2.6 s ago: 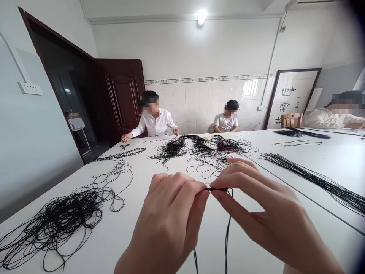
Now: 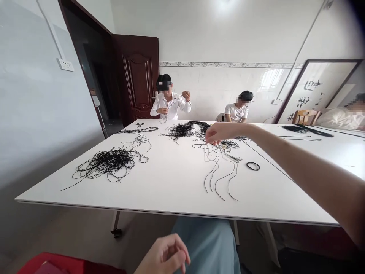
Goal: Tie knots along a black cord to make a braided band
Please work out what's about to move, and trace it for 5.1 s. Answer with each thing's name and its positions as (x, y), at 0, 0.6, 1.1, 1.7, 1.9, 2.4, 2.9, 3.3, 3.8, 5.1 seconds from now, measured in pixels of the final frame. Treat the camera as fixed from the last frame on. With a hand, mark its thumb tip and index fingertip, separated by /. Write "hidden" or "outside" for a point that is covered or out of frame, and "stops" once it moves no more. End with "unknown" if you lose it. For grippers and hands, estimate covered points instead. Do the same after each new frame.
black cord with knotted section: (216, 169) (216, 129) (211, 124) (208, 128) stops
right hand: (205, 139)/(207, 141) (218, 128)/(215, 130) (215, 125)/(214, 125) (211, 129)/(210, 127) stops

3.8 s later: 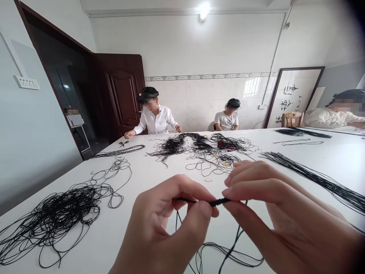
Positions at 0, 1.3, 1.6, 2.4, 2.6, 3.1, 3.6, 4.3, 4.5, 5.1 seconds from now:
left hand: (202, 201)/(216, 208) (204, 203)/(214, 210) (202, 203)/(213, 208) (198, 202)/(209, 204) (194, 200)/(207, 203) (195, 203)/(210, 205) (195, 205)/(211, 203) (195, 204)/(212, 209) (193, 203)/(209, 207) (194, 200)/(209, 206)

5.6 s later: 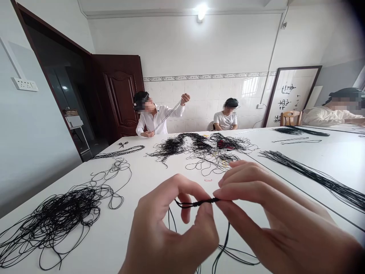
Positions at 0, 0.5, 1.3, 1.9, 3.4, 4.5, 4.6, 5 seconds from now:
left hand: (192, 204)/(206, 208) (193, 202)/(209, 208) (193, 203)/(206, 210) (194, 200)/(202, 201) (188, 205)/(202, 206) (191, 202)/(205, 205) (190, 201)/(203, 202) (187, 202)/(201, 205)

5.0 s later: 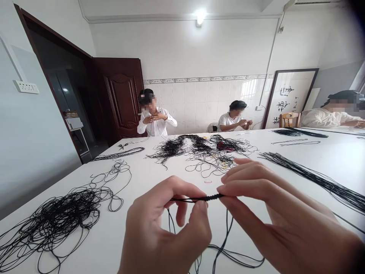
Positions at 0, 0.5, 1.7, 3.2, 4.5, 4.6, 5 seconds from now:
left hand: (190, 202)/(204, 205) (188, 206)/(205, 208) (195, 204)/(210, 204) (190, 205)/(206, 207) (194, 205)/(210, 209) (193, 206)/(208, 209) (195, 204)/(211, 203)

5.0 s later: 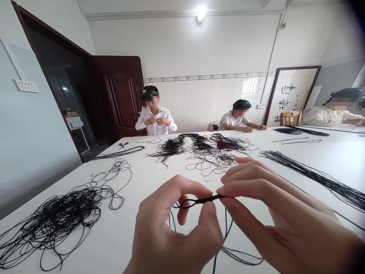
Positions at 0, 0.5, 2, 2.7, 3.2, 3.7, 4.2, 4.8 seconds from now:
black cord with knotted section: (213, 198) (212, 199) (255, 243) hidden hidden (260, 192) (237, 191) (236, 190)
left hand: (194, 204)/(210, 203) (193, 204)/(209, 209) (243, 203)/(243, 233) unknown
right hand: (227, 194)/(225, 203) (225, 197)/(224, 209) (257, 215)/(257, 230) unknown

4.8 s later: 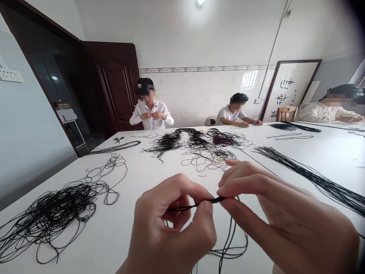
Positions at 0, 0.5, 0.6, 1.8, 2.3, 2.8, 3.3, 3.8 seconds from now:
black cord with knotted section: (216, 200) (215, 202) (215, 202) (217, 201) (217, 199) (217, 200) (217, 201) (219, 189)
left hand: (199, 203)/(213, 212) (199, 207)/(213, 213) (201, 207)/(211, 213) (201, 205)/(209, 212) (199, 201)/(209, 207) (200, 203)/(210, 211) (201, 203)/(209, 212) (204, 189)/(208, 207)
right hand: (222, 196)/(228, 205) (223, 197)/(229, 207) (222, 195)/(226, 203) (223, 201)/(227, 210) (224, 197)/(232, 210) (223, 196)/(227, 208) (227, 199)/(229, 213) (233, 187)/(228, 187)

